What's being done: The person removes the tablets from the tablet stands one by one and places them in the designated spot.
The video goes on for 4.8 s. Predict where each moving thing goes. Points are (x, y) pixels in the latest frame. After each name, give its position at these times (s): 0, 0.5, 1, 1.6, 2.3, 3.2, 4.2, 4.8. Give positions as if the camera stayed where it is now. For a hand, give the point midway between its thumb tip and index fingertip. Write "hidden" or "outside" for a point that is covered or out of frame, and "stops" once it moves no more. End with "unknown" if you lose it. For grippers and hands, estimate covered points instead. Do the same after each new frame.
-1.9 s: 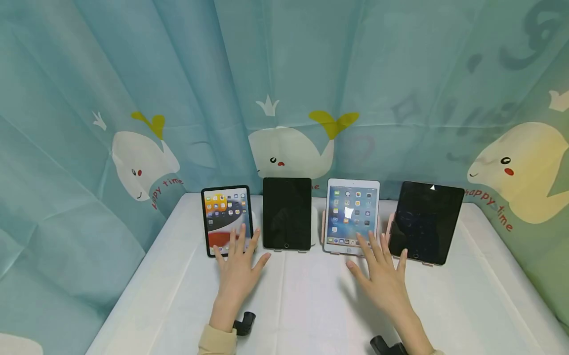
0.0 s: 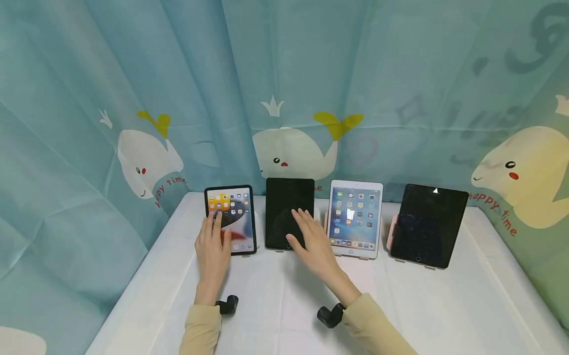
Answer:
black-framed tablet with lit colorful screen: (230, 220) (230, 220) (230, 220) (230, 220) (231, 220) (231, 221) (229, 222) (230, 232)
left hand: (224, 222) (219, 213) (212, 207) (207, 198) (202, 197) (202, 198) (199, 201) (200, 209)
right hand: (289, 223) (274, 217) (262, 212) (256, 205) (249, 196) (249, 195) (248, 199) (252, 207)

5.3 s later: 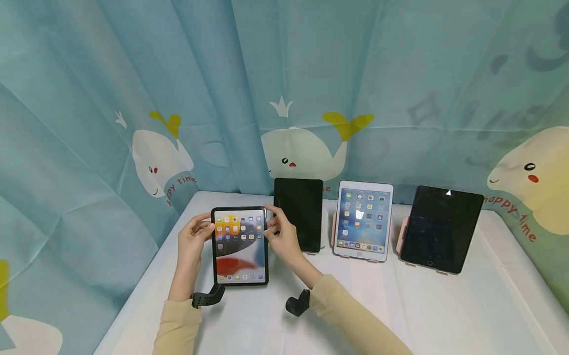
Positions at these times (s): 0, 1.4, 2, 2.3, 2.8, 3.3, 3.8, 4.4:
black-framed tablet with lit colorful screen: (240, 246) (239, 287) (235, 296) (232, 297) (230, 298) (231, 299) stops
left hand: (211, 219) (213, 254) (213, 263) (212, 265) (211, 267) stops
right hand: (264, 219) (266, 257) (262, 265) (260, 268) (259, 269) (260, 273) (258, 274) (258, 277)

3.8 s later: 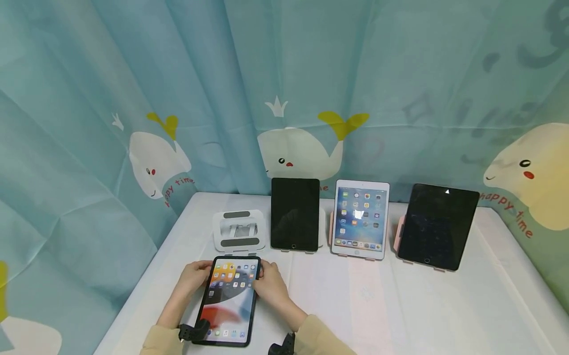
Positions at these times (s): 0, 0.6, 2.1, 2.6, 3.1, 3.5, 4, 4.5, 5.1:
left hand: (209, 269) (210, 271) (217, 267) (231, 262) (243, 254) (250, 248) (257, 238) (262, 228) (265, 217)
right hand: (256, 273) (256, 277) (267, 273) (275, 274) (291, 263) (302, 254) (312, 243) (317, 234) (319, 221)

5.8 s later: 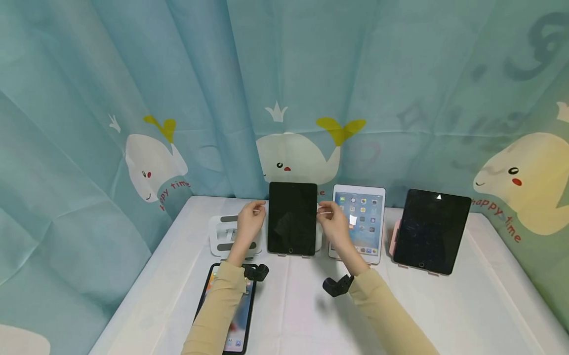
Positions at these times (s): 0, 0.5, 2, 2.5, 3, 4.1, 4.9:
black tablet with dark screen and home button: (293, 219) (293, 219) (292, 219) (292, 218) (293, 219) (294, 234) (295, 253)
left hand: (264, 206) (266, 199) (270, 195) (270, 195) (269, 195) (270, 209) (270, 225)
right hand: (318, 209) (320, 200) (316, 193) (316, 193) (317, 194) (319, 207) (320, 224)

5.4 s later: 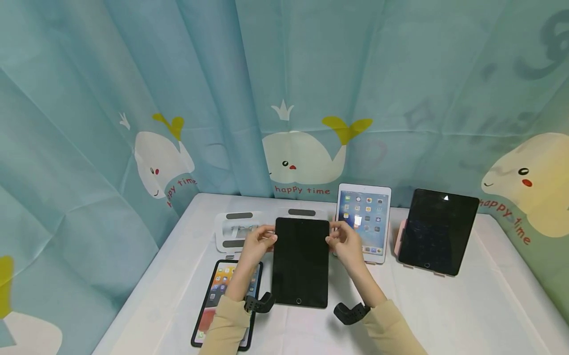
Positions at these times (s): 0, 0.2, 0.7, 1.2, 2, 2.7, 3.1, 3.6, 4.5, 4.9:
black tablet with dark screen and home button: (300, 261) (301, 266) (301, 278) (300, 285) (298, 294) (298, 298) (297, 299) (296, 301) stops
left hand: (277, 233) (276, 238) (276, 248) (276, 255) (275, 263) stops
right hand: (327, 233) (328, 237) (328, 247) (328, 255) (327, 262) (326, 268) (326, 269) (324, 273) stops

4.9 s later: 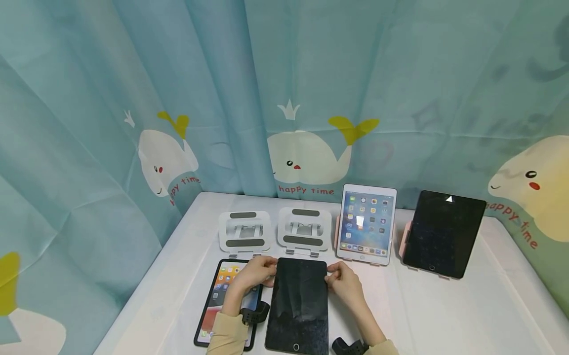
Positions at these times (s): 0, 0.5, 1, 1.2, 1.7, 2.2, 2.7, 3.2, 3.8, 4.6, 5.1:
left hand: (276, 266) (283, 261) (294, 260) (299, 258) (306, 249) (318, 242) (327, 233) (332, 221) (334, 207) (339, 198) (343, 196)
right hand: (328, 276) (329, 274) (335, 273) (342, 271) (358, 267) (370, 259) (379, 248) (389, 233) (401, 214) (400, 200) (398, 198)

